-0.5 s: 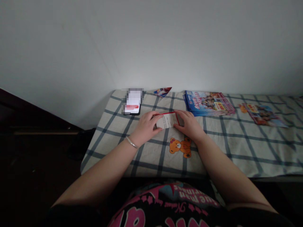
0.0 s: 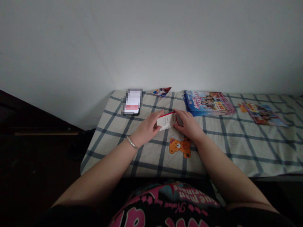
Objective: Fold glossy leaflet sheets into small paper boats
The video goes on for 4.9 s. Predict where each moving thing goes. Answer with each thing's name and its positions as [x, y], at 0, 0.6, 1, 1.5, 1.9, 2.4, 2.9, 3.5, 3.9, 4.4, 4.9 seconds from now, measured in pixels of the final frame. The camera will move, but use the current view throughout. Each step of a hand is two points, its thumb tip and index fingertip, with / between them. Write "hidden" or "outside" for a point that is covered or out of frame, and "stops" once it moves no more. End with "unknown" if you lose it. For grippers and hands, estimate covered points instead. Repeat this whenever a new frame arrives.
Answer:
left hand: [158, 125]/[165, 111] [162, 128]/[168, 122] [159, 124]/[164, 118] [164, 131]/[168, 126] [161, 125]/[165, 119] [157, 124]/[162, 117] [158, 123]/[164, 115] [160, 126]/[164, 121] [164, 133]/[168, 130] [164, 132]/[167, 132] [166, 135]/[171, 132]
right hand: [175, 124]/[173, 110] [175, 123]/[171, 112] [174, 123]/[167, 123] [177, 123]/[171, 123] [172, 131]/[167, 127] [171, 132]/[167, 132] [173, 127]/[169, 129] [175, 123]/[173, 125] [177, 121]/[173, 122] [176, 121]/[173, 121] [174, 120]/[174, 120]

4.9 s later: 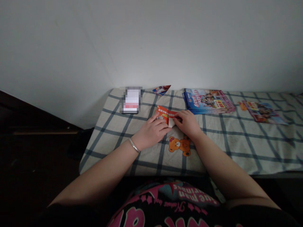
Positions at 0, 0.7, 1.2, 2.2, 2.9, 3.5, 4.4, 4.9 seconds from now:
left hand: [165, 133]/[171, 131] [166, 132]/[171, 130] [165, 127]/[168, 125] [165, 131]/[169, 126] [158, 130]/[164, 130] [160, 131]/[166, 127] [163, 130]/[168, 130] [163, 129]/[168, 125]
right hand: [174, 118]/[173, 119] [173, 117]/[172, 118] [173, 118]/[172, 117] [172, 117]/[171, 117] [171, 124]/[169, 120] stops

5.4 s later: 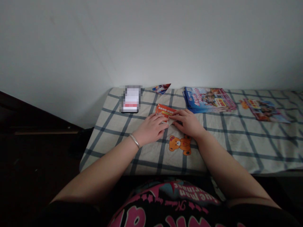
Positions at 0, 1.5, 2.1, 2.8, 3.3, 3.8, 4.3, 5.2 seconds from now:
left hand: [163, 130]/[167, 128] [163, 130]/[166, 129] [162, 131]/[164, 130] [162, 128]/[163, 128] [163, 127]/[164, 125] [162, 124]/[160, 126] [160, 123]/[161, 123] [160, 125]/[163, 125]
right hand: [173, 122]/[169, 118] [182, 123]/[177, 122] [186, 121]/[182, 121] [182, 121]/[177, 115] [177, 121]/[175, 122] [172, 123]/[170, 123] [173, 122]/[171, 122] [176, 121]/[173, 121]

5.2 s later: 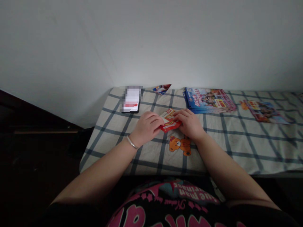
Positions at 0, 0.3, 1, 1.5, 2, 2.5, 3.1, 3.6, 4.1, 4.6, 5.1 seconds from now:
left hand: [161, 126]/[163, 125] [158, 121]/[159, 120] [153, 114]/[149, 104] [161, 125]/[166, 121] [161, 127]/[166, 122] [160, 125]/[163, 117] [162, 130]/[164, 117] [162, 130]/[162, 115] [165, 127]/[163, 115] [166, 127]/[163, 116] [165, 130]/[163, 116]
right hand: [176, 121]/[173, 121] [179, 119]/[176, 114] [178, 115]/[180, 116] [178, 118]/[176, 114] [178, 120]/[174, 119] [179, 123]/[174, 123] [178, 126]/[175, 128] [173, 120]/[173, 121] [171, 119]/[172, 120] stops

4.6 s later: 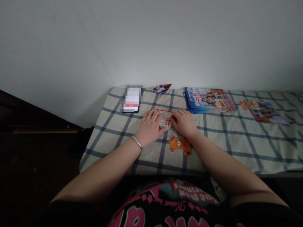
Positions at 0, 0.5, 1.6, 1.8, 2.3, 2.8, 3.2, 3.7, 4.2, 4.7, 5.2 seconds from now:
left hand: [166, 127]/[163, 115] [165, 130]/[163, 116] [166, 128]/[168, 120] [165, 129]/[168, 120] [165, 129]/[168, 121] stops
right hand: [171, 119]/[172, 119] [170, 119]/[172, 119] [170, 119]/[172, 119] [171, 118]/[172, 119] [171, 118]/[171, 119] [170, 131]/[168, 132] [171, 130]/[169, 131] [171, 130]/[170, 131] [178, 125]/[176, 127] [183, 120]/[182, 121] [169, 126]/[171, 110]

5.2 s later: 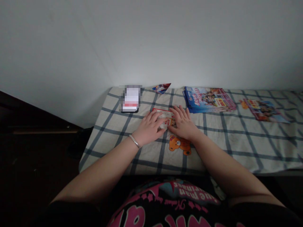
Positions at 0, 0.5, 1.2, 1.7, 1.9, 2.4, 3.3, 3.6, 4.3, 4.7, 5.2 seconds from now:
left hand: [163, 129]/[166, 120] [163, 130]/[169, 127] [159, 134]/[161, 135] [158, 131]/[162, 131] [159, 129]/[162, 129] [156, 124]/[156, 118] [164, 131]/[167, 123] [162, 129]/[169, 124] [157, 125]/[164, 123] [161, 128]/[164, 122] [166, 133]/[167, 123]
right hand: [169, 126]/[170, 110] [181, 120]/[179, 109] [181, 119]/[178, 111] [181, 118]/[178, 110] [177, 118]/[177, 108] [176, 119]/[178, 108] [175, 120]/[173, 112] [175, 119]/[173, 112] [178, 118]/[173, 116] [177, 121]/[173, 120] [175, 124]/[172, 123]

